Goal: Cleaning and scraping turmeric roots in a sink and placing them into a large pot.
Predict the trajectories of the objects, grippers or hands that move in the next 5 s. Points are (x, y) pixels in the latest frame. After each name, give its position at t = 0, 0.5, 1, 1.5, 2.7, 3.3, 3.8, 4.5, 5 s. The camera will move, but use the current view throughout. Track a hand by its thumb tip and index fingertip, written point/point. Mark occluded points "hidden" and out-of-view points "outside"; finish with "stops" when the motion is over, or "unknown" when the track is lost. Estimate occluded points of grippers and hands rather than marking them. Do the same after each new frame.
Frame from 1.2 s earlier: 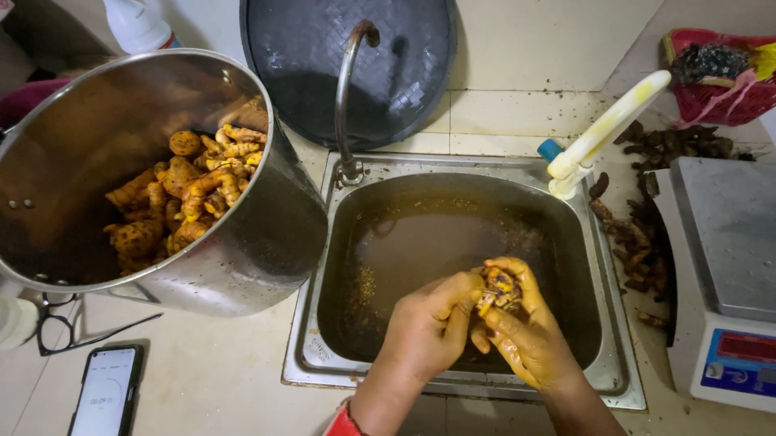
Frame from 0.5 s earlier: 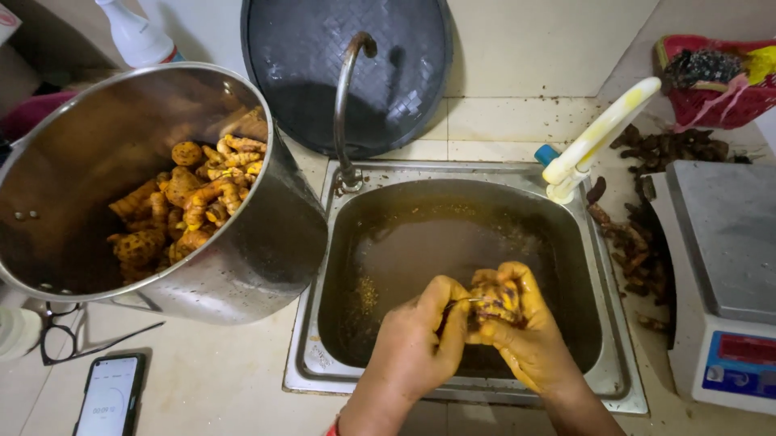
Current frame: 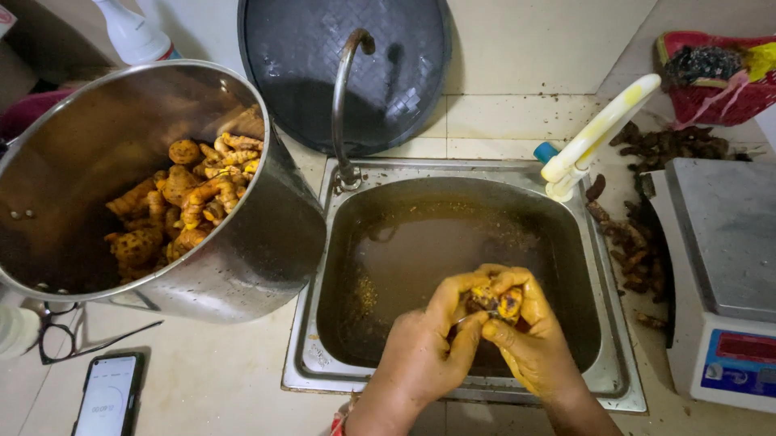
knobby turmeric root: (497, 302) (500, 297) (514, 310) (504, 288) (479, 298) (508, 286) (496, 298) (476, 307) (504, 303)
metal spoon: (467, 319) (471, 306) (475, 294) (478, 281) (456, 288) (470, 299) (420, 324) hidden hidden
left hand: (476, 322)/(479, 280) (476, 317)/(465, 322) (488, 339)/(494, 334) (475, 287)/(473, 289) (441, 298)/(449, 298) (455, 340)/(449, 305) (381, 335)/(408, 308) unknown
right hand: (486, 327)/(499, 296) (495, 318)/(509, 301) (500, 336)/(513, 313) (518, 306)/(525, 271) (489, 276)/(466, 276) (505, 269)/(512, 254) (493, 285)/(496, 268) (485, 328)/(474, 283) (508, 331)/(512, 286)

